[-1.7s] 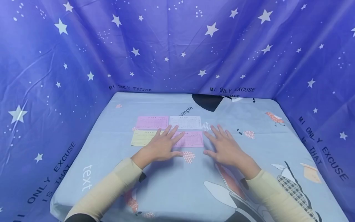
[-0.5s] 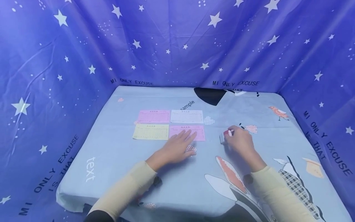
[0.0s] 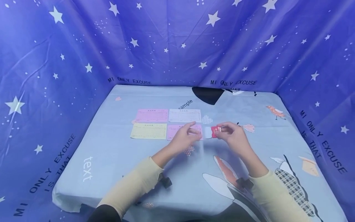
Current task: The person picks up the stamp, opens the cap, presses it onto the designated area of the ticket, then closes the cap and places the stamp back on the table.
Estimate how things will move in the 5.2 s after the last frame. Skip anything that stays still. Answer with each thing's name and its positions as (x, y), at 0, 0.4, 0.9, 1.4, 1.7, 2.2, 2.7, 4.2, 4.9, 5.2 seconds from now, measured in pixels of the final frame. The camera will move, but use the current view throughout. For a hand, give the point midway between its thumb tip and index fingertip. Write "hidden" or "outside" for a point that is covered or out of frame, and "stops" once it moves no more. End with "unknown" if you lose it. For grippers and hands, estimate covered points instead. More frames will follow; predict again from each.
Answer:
red and white stamp: (215, 131) (211, 133) (207, 136) (220, 127) (213, 126) (215, 127) (220, 130) (226, 132) (230, 134) (231, 134)
small white stamp cap: (206, 133) (202, 134) (198, 136) (178, 125) (174, 128) (134, 141) (118, 144) stops
left hand: (202, 129) (205, 129) (201, 136) (185, 129) (179, 129) (136, 136) (120, 141) (176, 130) (176, 126) (175, 126)
right hand: (219, 130) (215, 131) (212, 133) (223, 123) (218, 122) (220, 124) (226, 126) (231, 130) (235, 132) (236, 133)

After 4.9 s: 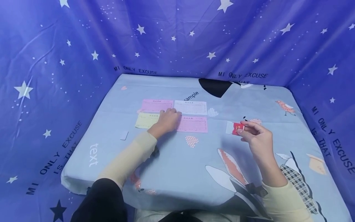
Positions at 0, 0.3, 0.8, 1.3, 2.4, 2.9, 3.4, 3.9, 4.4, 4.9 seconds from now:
red and white stamp: (237, 129) (238, 129) (236, 130) (233, 131) (220, 144) (213, 149) (210, 149) stops
pink paper ticket: (192, 124) (192, 124) (191, 125) (196, 131) (193, 146) stops
left hand: (181, 119) (181, 119) (182, 118) (185, 124) (185, 136) (181, 137) stops
right hand: (243, 127) (243, 127) (242, 128) (239, 128) (223, 140) (217, 145) (214, 148) (213, 149) stops

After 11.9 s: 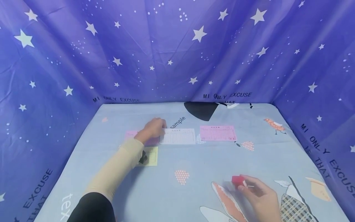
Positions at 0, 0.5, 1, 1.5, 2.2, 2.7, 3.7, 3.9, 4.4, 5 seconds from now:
red and white stamp: (239, 181) (237, 182) (235, 181) (224, 178) (203, 179) (200, 176) (199, 175) (198, 174) (200, 169) (197, 176)
white paper ticket: (179, 136) (181, 131) (184, 141) (188, 166) (183, 174) (182, 174) (180, 172) stops
left hand: (167, 131) (169, 125) (170, 135) (174, 156) (171, 163) stops
right hand: (243, 183) (240, 183) (239, 182) (228, 179) (207, 179) (204, 177) (201, 176) (202, 175) (204, 170) (200, 177)

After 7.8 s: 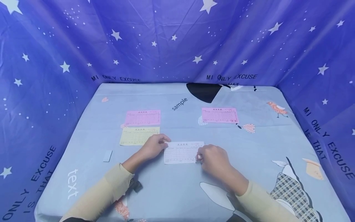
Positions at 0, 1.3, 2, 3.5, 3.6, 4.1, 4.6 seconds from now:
red and white stamp: (199, 158) (198, 158) (198, 158) (243, 160) (248, 162) (258, 168) hidden
white paper ticket: (184, 152) (184, 152) (184, 152) (200, 138) (204, 135) (222, 131) hidden
left hand: (171, 145) (171, 145) (171, 145) (186, 131) (190, 129) (209, 124) unknown
right hand: (206, 159) (206, 159) (206, 159) (247, 161) (252, 164) (263, 170) unknown

